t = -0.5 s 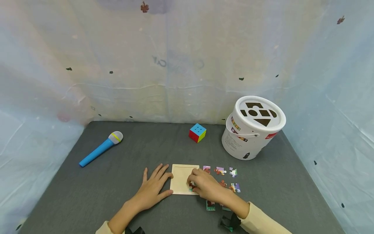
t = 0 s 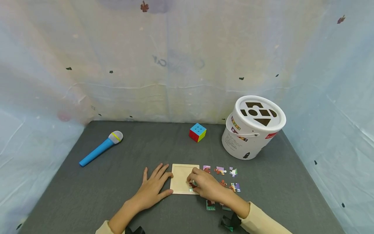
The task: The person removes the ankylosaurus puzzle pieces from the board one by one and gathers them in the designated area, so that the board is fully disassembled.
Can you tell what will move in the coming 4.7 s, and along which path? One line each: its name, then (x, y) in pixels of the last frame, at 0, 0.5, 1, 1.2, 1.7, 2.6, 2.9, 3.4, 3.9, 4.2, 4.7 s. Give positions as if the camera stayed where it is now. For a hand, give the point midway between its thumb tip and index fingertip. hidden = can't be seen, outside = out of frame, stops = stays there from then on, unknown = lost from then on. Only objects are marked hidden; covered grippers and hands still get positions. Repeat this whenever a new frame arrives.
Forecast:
brown and teal corner puzzle piece: (192, 186) (192, 187) (193, 187) (193, 186) (193, 188) (219, 189) (236, 197) (240, 203) (240, 204) (239, 204) hidden
right hand: (187, 189) (187, 190) (187, 188) (187, 188) (187, 188) (214, 187) (230, 194) (236, 201) (236, 204) (235, 205) unknown

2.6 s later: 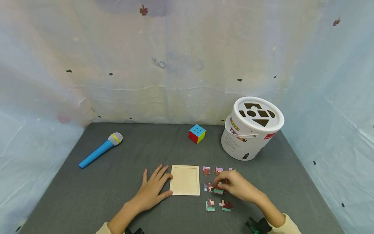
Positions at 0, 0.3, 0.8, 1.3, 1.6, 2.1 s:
brown and teal corner puzzle piece: (219, 189) (236, 198) (240, 204) (239, 205) (239, 205) hidden
right hand: (213, 188) (230, 195) (236, 201) (235, 205) (235, 206) unknown

